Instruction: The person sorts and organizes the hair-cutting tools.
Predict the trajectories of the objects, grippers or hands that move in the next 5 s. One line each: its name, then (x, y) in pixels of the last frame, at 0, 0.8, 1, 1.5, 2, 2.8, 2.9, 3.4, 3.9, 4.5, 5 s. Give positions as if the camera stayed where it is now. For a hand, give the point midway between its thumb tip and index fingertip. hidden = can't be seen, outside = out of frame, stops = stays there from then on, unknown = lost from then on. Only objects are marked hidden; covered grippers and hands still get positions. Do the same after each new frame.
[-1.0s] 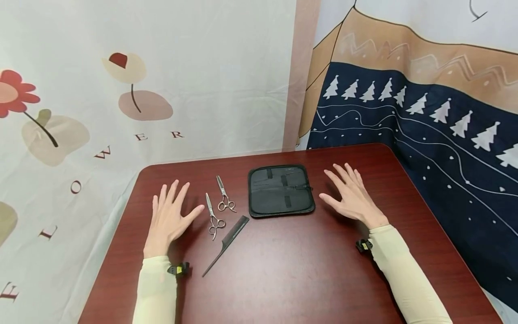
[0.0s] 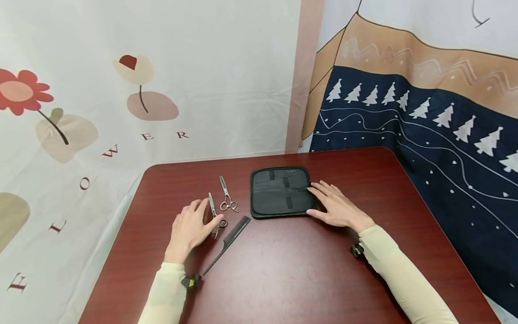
silver cutting scissors: (215, 213) (215, 214) (214, 212) (212, 211) (212, 211) (212, 211) (211, 211) (211, 211) (213, 203) (238, 196) (260, 194)
left hand: (206, 207) (211, 220) (209, 221) (204, 225) (203, 226) (203, 227) (202, 228) (203, 227) (205, 216) (230, 209) (249, 210)

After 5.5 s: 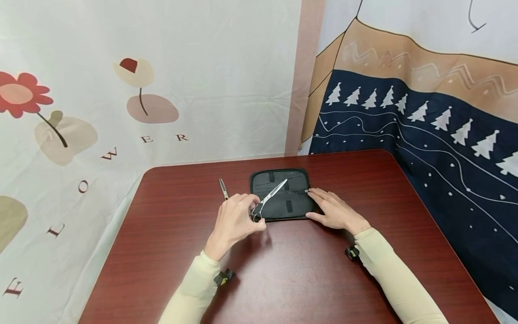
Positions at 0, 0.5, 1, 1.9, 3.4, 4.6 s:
silver cutting scissors: (267, 199) (268, 198) (273, 201) (273, 210) (274, 209) (279, 196)
left hand: (253, 214) (253, 213) (257, 213) (261, 221) (261, 219) (260, 196)
right hand: (301, 203) (307, 189) (286, 195) (281, 200) (287, 199) (290, 197)

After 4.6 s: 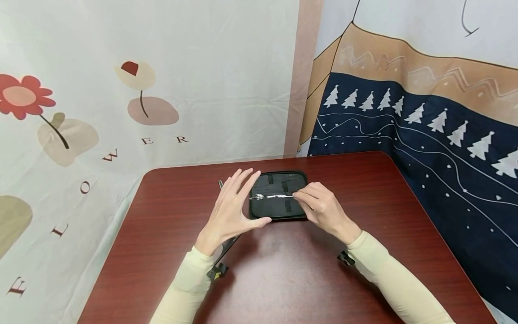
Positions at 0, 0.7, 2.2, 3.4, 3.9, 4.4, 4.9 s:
silver cutting scissors: (278, 196) (278, 195) (277, 205) (277, 206) (276, 206) (271, 205) (265, 203)
left hand: (258, 196) (256, 195) (259, 202) (257, 206) (256, 206) (251, 206) (246, 205)
right hand: (288, 198) (286, 201) (283, 207) (281, 210) (277, 204) (277, 205) (288, 208)

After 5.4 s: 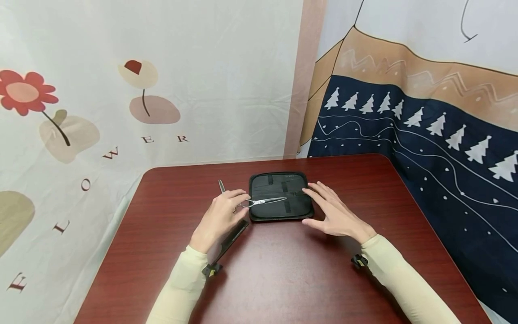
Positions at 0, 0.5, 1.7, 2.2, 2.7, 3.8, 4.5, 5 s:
silver cutting scissors: (260, 202) (254, 200) (248, 199) (245, 194) (244, 190) (246, 185) (253, 183) (259, 181)
left hand: (240, 204) (235, 203) (231, 202) (229, 199) (228, 193) (232, 187) (239, 184) (246, 181)

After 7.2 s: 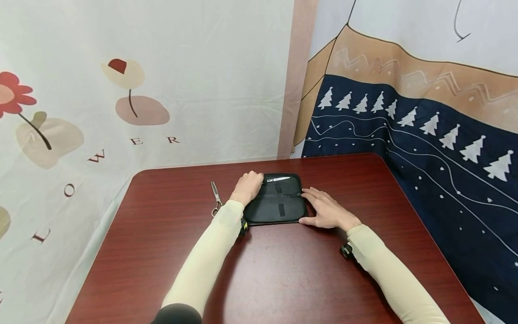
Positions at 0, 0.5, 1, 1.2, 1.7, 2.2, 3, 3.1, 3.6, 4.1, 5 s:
left hand: (254, 182) (255, 182) (256, 180) (254, 181) (248, 182) (227, 188) (213, 202) (213, 204) (213, 210) (210, 214) (205, 219)

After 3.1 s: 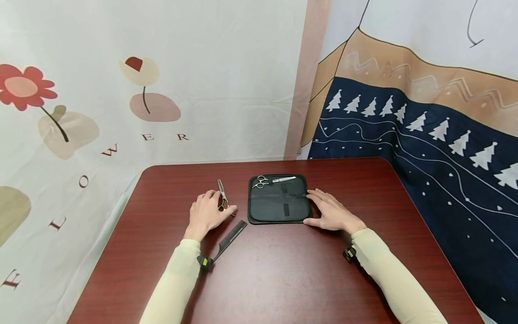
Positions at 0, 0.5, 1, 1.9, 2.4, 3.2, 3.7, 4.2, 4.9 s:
silver thinning shears: (224, 197) (224, 196) (222, 196) (222, 198) (221, 198) (231, 193) (247, 186) (265, 188) (280, 193)
left hand: (220, 202) (219, 207) (216, 211) (211, 216) (210, 216) (221, 211) (236, 204) (254, 205) (270, 211)

